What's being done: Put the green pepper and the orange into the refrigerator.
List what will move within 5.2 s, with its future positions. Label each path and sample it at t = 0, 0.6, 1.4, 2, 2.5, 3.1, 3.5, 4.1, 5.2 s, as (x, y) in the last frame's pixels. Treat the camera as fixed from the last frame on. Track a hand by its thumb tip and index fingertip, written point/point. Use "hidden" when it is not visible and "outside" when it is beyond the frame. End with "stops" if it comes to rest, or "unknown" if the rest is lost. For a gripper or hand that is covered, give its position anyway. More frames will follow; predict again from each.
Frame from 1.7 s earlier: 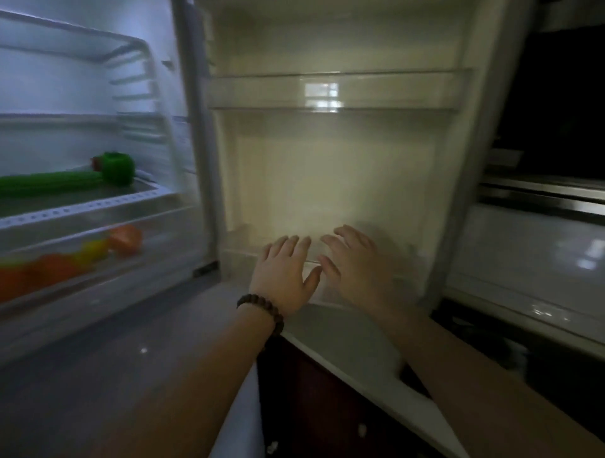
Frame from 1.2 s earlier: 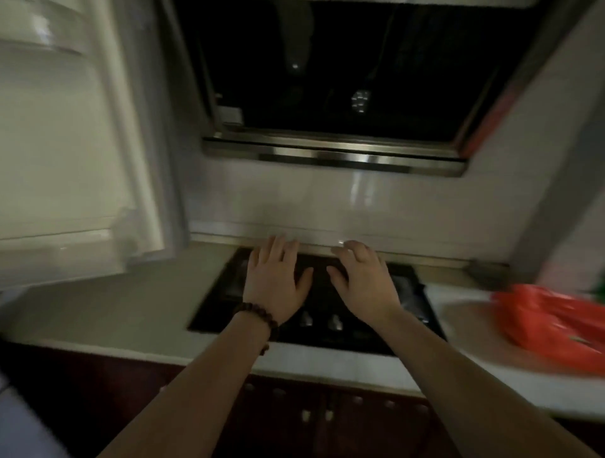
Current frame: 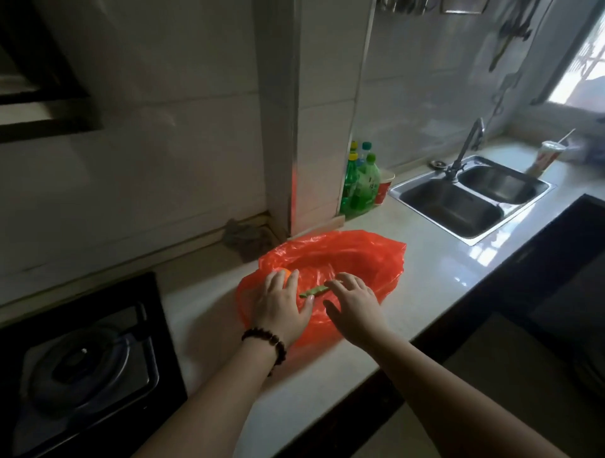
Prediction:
orange: (283, 276) (283, 276) (283, 276) (283, 276) (275, 283) (292, 242) (278, 323) hidden hidden
small dark green pepper: hidden (307, 299) (307, 299) (306, 300) (300, 305) (276, 281) (263, 395) hidden hidden
red plastic bag: (324, 281) (324, 281) (331, 280) (341, 267) (341, 267) (341, 267) (341, 267) hidden hidden
left hand: (311, 292)/(296, 265) (294, 274)/(275, 268) (283, 289)/(254, 299) (324, 295)/(284, 291) (309, 298)/(288, 299) (288, 279)/(260, 274) (271, 373)/(225, 403) unknown
right hand: (322, 298)/(324, 277) (307, 264)/(293, 251) (276, 266)/(262, 269) (297, 283)/(272, 271) (285, 294)/(259, 267) (298, 258)/(276, 223) (293, 344)/(246, 302) unknown

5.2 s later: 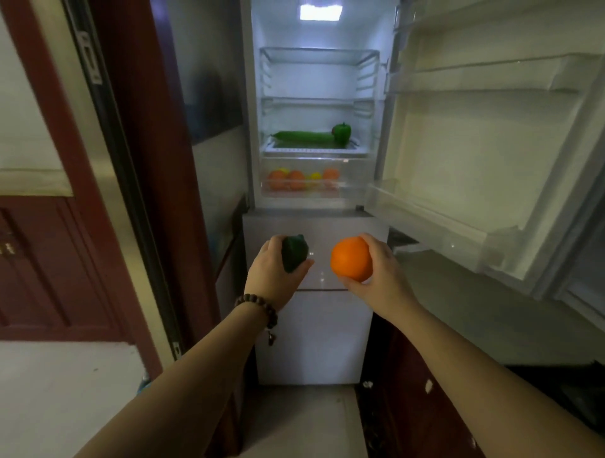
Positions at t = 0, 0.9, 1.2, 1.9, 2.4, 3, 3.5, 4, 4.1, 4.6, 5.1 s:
orange: (352, 259) (326, 143) (330, 141) (343, 153) (332, 166) (330, 178) stops
small dark green pepper: (294, 252) (287, 137) (304, 143) (320, 176) (315, 182) stops
left hand: (311, 258)/(289, 239) (295, 142)/(288, 128) (305, 149)/(308, 140) (320, 170)/(321, 163) (311, 155)/(312, 151) (311, 161)/(303, 159) (310, 161)/(302, 160) (309, 160)/(298, 162) (309, 161)/(299, 165) (335, 172)/(334, 154) (459, 257)/(465, 227)
right hand: (340, 277)/(361, 232) (316, 152)/(329, 126) (322, 148)/(326, 126) (335, 155)/(338, 140) (328, 165)/(328, 153) (325, 173)/(321, 170) (330, 171)/(330, 164) (313, 155)/(315, 151) (313, 160)/(315, 155) (338, 166)/(347, 164) (466, 257)/(488, 255)

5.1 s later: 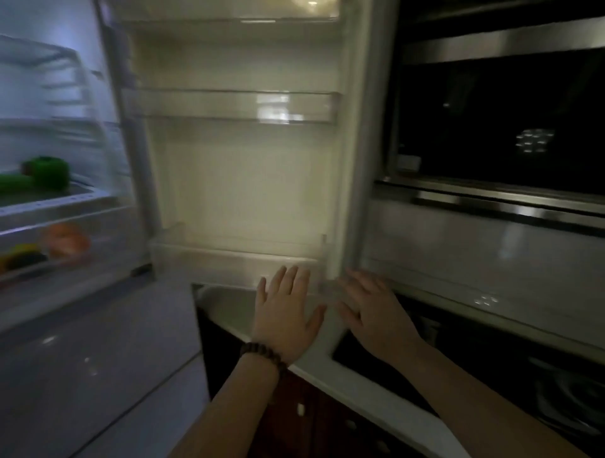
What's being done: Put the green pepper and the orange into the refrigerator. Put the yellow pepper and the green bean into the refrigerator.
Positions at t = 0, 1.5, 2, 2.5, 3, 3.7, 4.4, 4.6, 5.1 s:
left hand: (327, 300)/(307, 262) outside outside outside outside outside outside outside outside
right hand: (336, 299)/(335, 280) outside outside outside outside outside outside outside outside

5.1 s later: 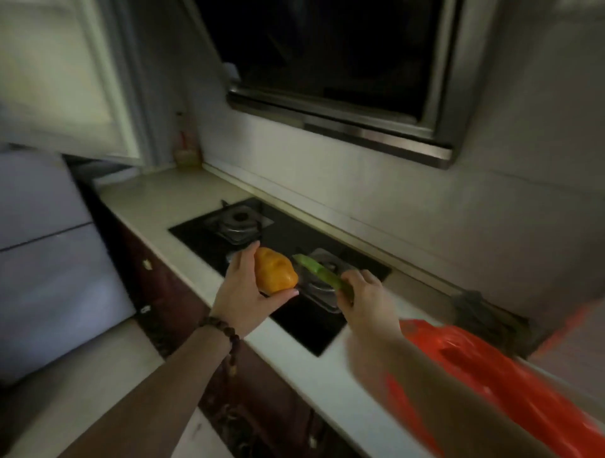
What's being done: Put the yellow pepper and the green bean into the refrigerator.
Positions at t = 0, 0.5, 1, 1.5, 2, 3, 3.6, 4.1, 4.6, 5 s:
yellow pepper: (274, 271) (1, 244) outside outside outside outside outside outside outside outside
long green bean: (326, 275) (72, 233) outside outside outside stops
left hand: (298, 292)/(259, 237) (35, 250)/outside outside outside outside outside outside outside outside outside
right hand: (336, 286)/(340, 272) (96, 239)/(101, 230) (13, 161)/(18, 158) outside outside outside outside outside outside outside

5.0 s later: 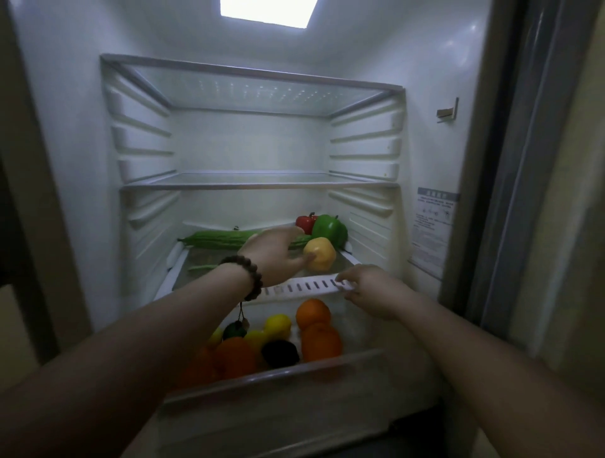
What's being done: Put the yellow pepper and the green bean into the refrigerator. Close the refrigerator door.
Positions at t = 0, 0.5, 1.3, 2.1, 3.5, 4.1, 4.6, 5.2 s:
refrigerator door: (579, 236) (579, 236) (579, 236) (579, 236) (579, 236) (579, 236) outside (527, 260)
clear plastic fridge drawer: (288, 401) (288, 401) (294, 388) (275, 321) outside stops
left hand: (316, 252)/(305, 228) (301, 299)/(288, 289) (294, 405)/(165, 379) (264, 334)/(190, 312) unknown
right hand: (343, 288)/(332, 275) (348, 322)/(348, 299) (331, 393)/(410, 337) (291, 328)/(354, 293) outside unknown

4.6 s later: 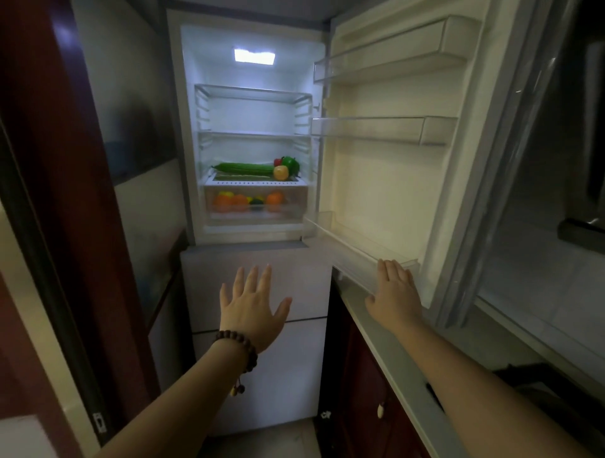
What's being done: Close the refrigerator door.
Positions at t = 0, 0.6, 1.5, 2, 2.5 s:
refrigerator door: (406, 156) (338, 163) (275, 147) (262, 156) (257, 164)
left hand: (288, 293)/(266, 259) (232, 276)/(207, 241) (197, 260)/(171, 233) (187, 248)/(167, 226) (183, 254)/(164, 233)
right hand: (370, 291)/(383, 256) (298, 266)/(289, 229) (180, 245)/(175, 216) (180, 225)/(170, 203) (176, 210)/(172, 197)

